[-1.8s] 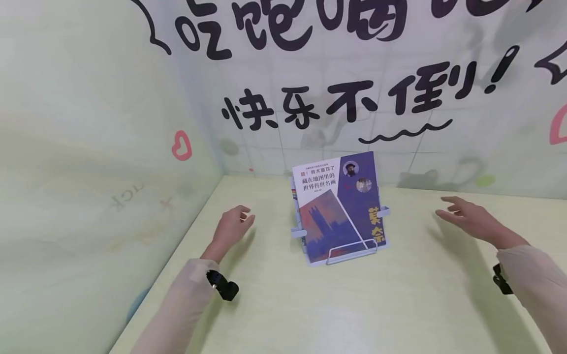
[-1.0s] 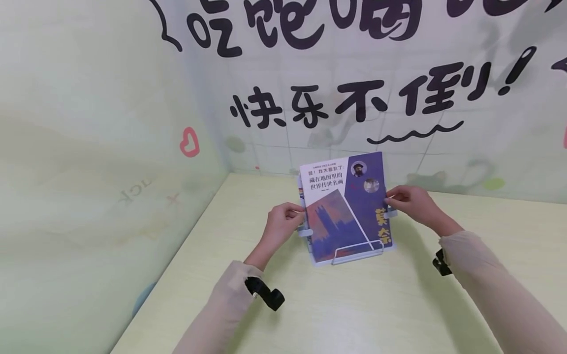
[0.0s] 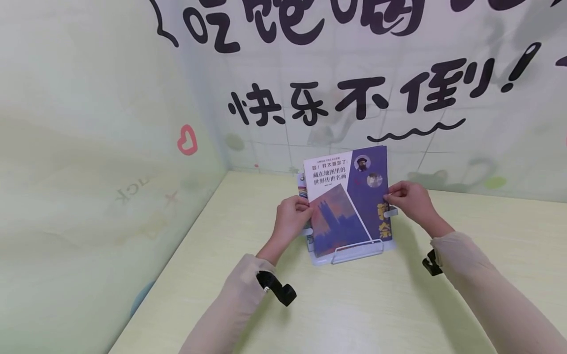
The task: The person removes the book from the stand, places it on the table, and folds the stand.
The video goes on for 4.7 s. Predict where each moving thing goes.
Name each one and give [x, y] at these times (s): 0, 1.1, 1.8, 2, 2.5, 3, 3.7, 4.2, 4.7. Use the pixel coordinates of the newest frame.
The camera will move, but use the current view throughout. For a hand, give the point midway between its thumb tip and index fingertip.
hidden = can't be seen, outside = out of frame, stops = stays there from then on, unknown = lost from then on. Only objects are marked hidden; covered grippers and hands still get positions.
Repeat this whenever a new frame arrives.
purple and white art book: [347, 203] [351, 181] [372, 170] [387, 166] [433, 190] [467, 245] [475, 275] [475, 282] [475, 285]
left hand: [304, 207] [302, 190] [311, 177] [320, 173] [361, 190] [396, 232] [409, 260] [409, 269] [407, 268]
right hand: [379, 196] [385, 177] [407, 170] [425, 168] [483, 193] [514, 243] [511, 272] [505, 276] unknown

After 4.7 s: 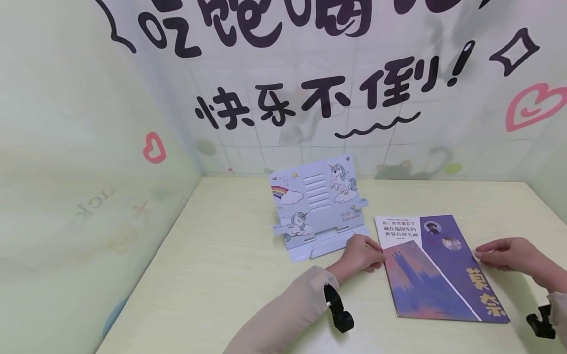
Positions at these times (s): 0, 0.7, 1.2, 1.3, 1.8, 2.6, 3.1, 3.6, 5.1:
purple and white art book: [433, 265] [415, 264] stops
light blue unicorn book stand: [318, 206] [318, 206] [318, 206] [318, 206] [316, 205] [312, 206] [309, 208] [311, 211] [309, 214]
left hand: [377, 255] [344, 227] [294, 215] [282, 214] [269, 207] [270, 210] [274, 219] [282, 228] [284, 229]

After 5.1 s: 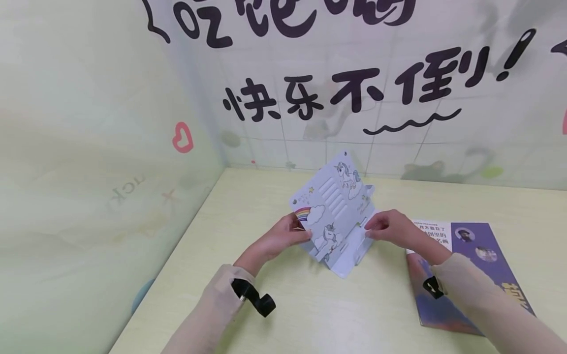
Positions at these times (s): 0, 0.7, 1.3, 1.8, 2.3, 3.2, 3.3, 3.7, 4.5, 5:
light blue unicorn book stand: [335, 212] [336, 212] [336, 213] [337, 216] [338, 216] [337, 216] [337, 216] [339, 215] [357, 218] [362, 218]
left hand: [306, 226] [307, 222] [312, 230] [322, 239] [328, 240] [303, 186] [306, 187] [315, 186] [359, 181] [362, 182]
right hand: [358, 232] [357, 234] [358, 229] [360, 224] [361, 221] [322, 235] [319, 236] [323, 234] [356, 232] [363, 232]

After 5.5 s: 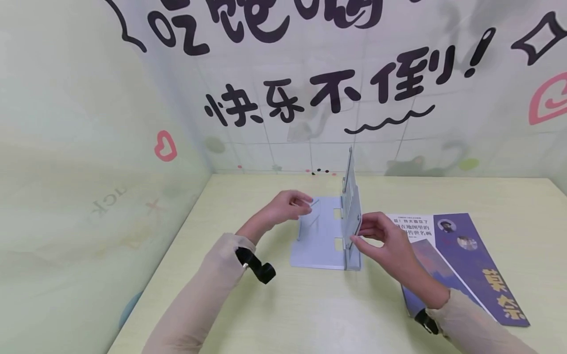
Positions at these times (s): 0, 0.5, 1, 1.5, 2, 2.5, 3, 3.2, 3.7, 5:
light blue unicorn book stand: [341, 218] [341, 218] [340, 219] [341, 219] [341, 218] [340, 218] [334, 219] [328, 217] [317, 216] [313, 230]
left hand: [305, 206] [305, 226] [315, 230] [319, 235] [322, 231] [337, 190] [327, 186] [313, 189] [277, 204] [262, 235]
right hand: [346, 229] [346, 230] [346, 230] [346, 229] [346, 229] [344, 229] [328, 229] [318, 231] [293, 241] [282, 257]

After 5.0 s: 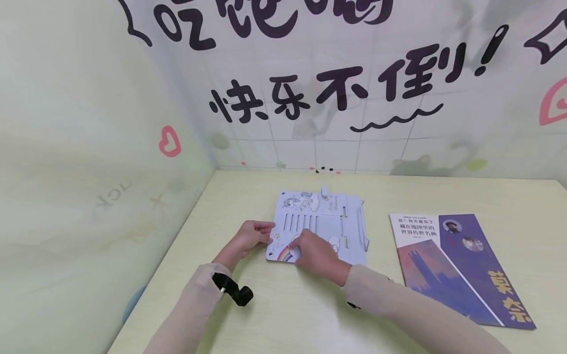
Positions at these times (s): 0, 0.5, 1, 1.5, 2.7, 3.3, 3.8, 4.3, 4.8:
left hand: [266, 233] [266, 233] [266, 233] [266, 233] [266, 234] [266, 233] [265, 233] [270, 217] [303, 195]
right hand: [286, 255] [301, 244] [357, 235] [360, 243] [353, 239] [347, 242] [342, 245] [333, 252] [319, 277]

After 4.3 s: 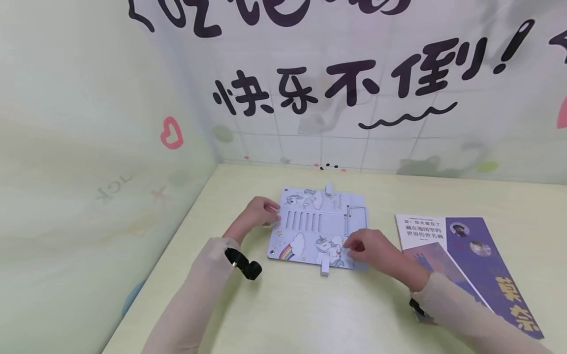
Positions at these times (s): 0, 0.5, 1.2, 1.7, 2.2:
left hand: [273, 214] [307, 193] [319, 187] stops
right hand: [338, 253] [323, 278] [321, 276] [322, 272] [323, 268]

